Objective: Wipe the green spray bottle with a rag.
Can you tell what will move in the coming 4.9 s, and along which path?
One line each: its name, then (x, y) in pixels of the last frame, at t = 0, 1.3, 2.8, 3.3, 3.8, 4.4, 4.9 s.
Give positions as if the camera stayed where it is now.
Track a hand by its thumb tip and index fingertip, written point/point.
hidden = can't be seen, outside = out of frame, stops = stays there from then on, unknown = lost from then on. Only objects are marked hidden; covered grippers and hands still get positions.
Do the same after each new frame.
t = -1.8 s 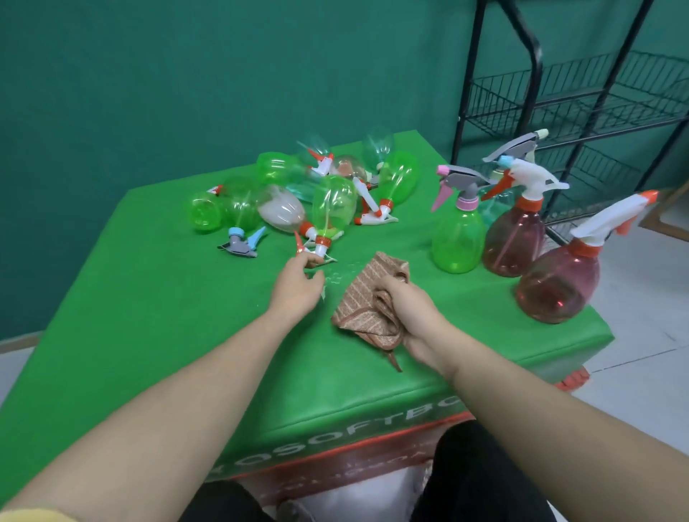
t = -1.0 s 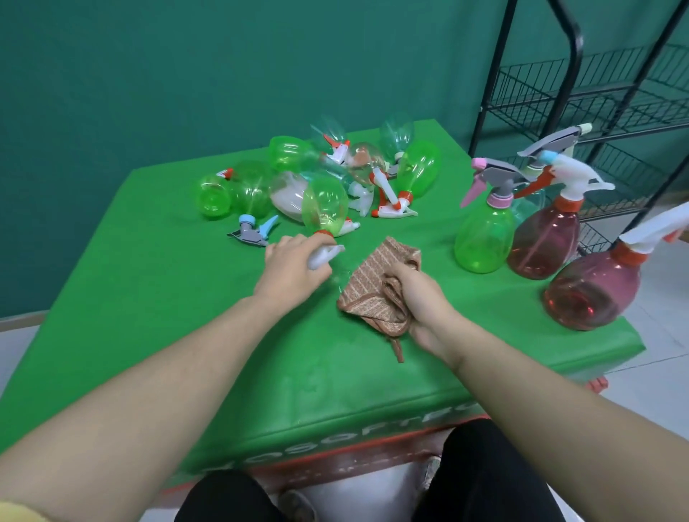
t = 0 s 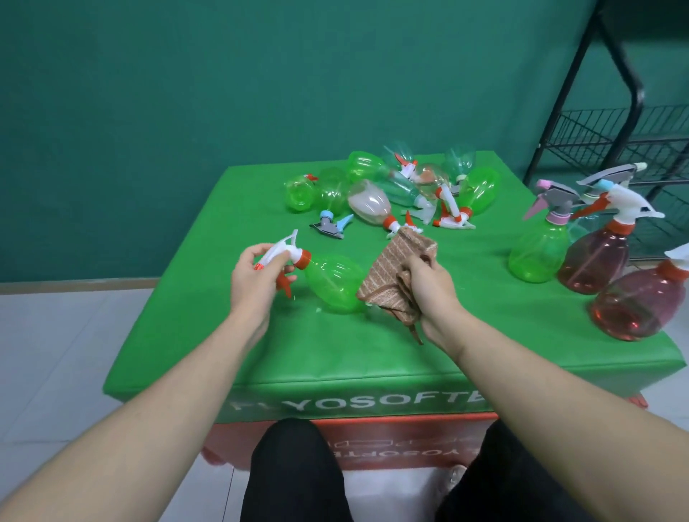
green spray bottle with white and orange trigger: (327, 278) (327, 282) (324, 281) (329, 277) (323, 282) (311, 288) (307, 286)
brown striped rag: (395, 278) (375, 268) (369, 268) (372, 284) (393, 259) (340, 249) (347, 254)
left hand: (287, 257)/(279, 248) (338, 304)/(333, 250) (338, 298)/(324, 253) (342, 294)/(322, 253) (336, 301)/(319, 252) (326, 305)/(313, 262) (324, 302)/(309, 263)
right hand: (403, 264)/(397, 261) (382, 242)/(354, 247) (381, 244)/(352, 242) (394, 261)/(366, 262) (395, 230)/(375, 251) (332, 240)/(340, 269) (347, 252)/(338, 266)

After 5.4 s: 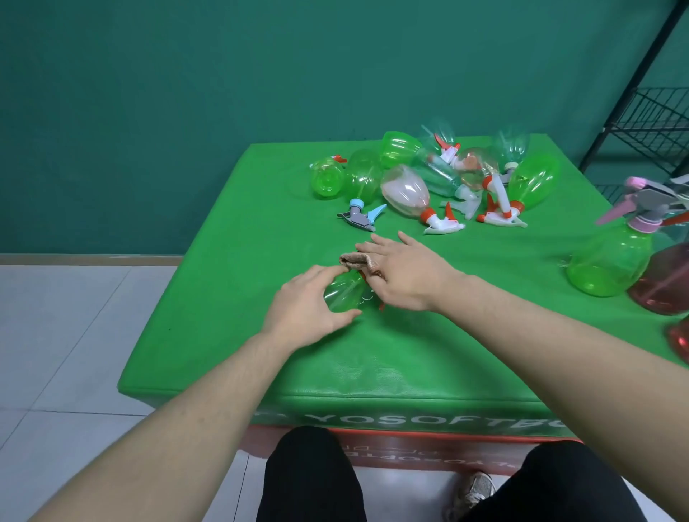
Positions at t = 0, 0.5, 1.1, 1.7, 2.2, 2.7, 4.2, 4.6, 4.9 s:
green spray bottle with white and orange trigger: (346, 291) (350, 288) (351, 284) (352, 283) (329, 277) (345, 284) (324, 292) stops
brown striped rag: (360, 263) (378, 277) (394, 285) (380, 304) (408, 293) (376, 285) (370, 275) (346, 262) (335, 264)
left hand: (360, 307)/(345, 260) (367, 302)/(351, 259) (364, 295)/(343, 256) (368, 296)/(341, 257) (345, 302)/(317, 252) (359, 311)/(334, 257) (312, 287)/(332, 290) (318, 284)/(331, 287) (312, 284)/(332, 291)
right hand: (365, 270)/(353, 247) (385, 295)/(379, 254) (382, 319)/(371, 288) (374, 324)/(376, 305) (415, 275)/(399, 294) (388, 246)/(362, 251) (377, 249)/(362, 257) (343, 234)/(328, 239) (333, 234)/(316, 247)

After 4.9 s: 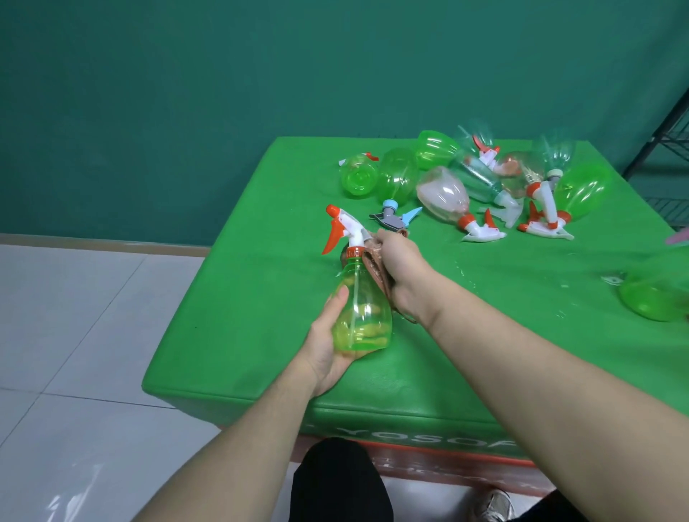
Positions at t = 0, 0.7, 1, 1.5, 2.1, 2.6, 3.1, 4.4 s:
green spray bottle with white and orange trigger: (361, 301) (349, 301) (349, 302) (347, 300) (340, 311) (340, 299) stops
brown striped rag: (376, 269) (368, 262) (367, 252) (349, 293) (342, 261) (335, 306) (336, 293) (337, 306)
left hand: (353, 290)/(367, 297) (347, 290)/(368, 291) (347, 290)/(371, 293) (326, 285)/(365, 291) (335, 281)/(366, 281) (327, 310)/(360, 314) (319, 306)/(345, 298) (321, 298)/(359, 300)
right hand: (375, 237)/(356, 250) (360, 265)/(352, 261) (356, 251)/(348, 257) (346, 337)/(331, 299) (328, 271)/(318, 268) (331, 348)/(308, 330) (325, 349)/(308, 315) (327, 353)/(309, 315)

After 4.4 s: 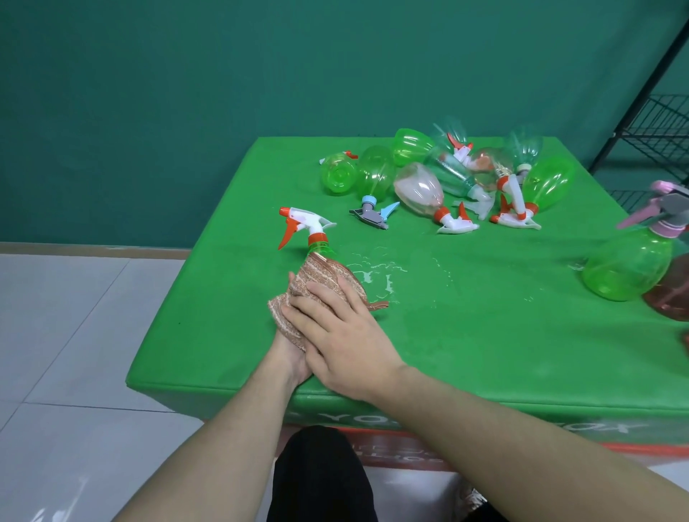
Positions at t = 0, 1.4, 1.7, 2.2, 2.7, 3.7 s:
brown striped rag: (315, 296) (309, 300) (310, 282) (309, 265) (305, 304) (297, 288)
left hand: (300, 289)/(336, 289) (290, 273)/(341, 287) (312, 292)/(331, 282) (306, 279)/(333, 266) (292, 272)/(344, 286) (307, 286)/(330, 276)
right hand: (307, 341)/(289, 305) (308, 339)/(289, 307) (306, 322)/(292, 288) (292, 273)/(302, 240) (313, 333)/(296, 297) (302, 291)/(297, 264)

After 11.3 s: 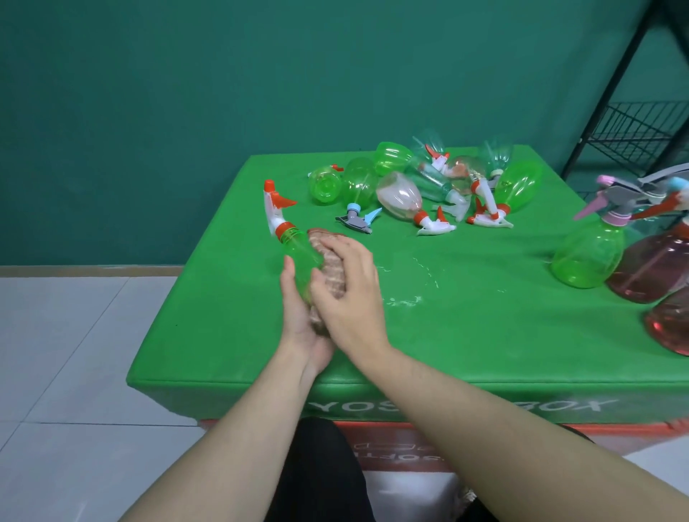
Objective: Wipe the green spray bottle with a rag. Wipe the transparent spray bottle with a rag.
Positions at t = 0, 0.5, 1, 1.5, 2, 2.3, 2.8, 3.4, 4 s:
green spray bottle with white and orange trigger: hidden hidden (334, 268) (349, 280) (473, 295) (621, 320) outside (683, 317) (668, 318)
brown striped rag: (329, 276) (361, 301) (361, 331) (384, 335) (546, 324) outside outside outside (522, 327)
right hand: (316, 274)/(319, 241) (398, 253)/(337, 266) (384, 269)/(354, 291) (383, 283)/(376, 289) (564, 283)/(543, 290) outside outside outside (529, 285)/(514, 292)

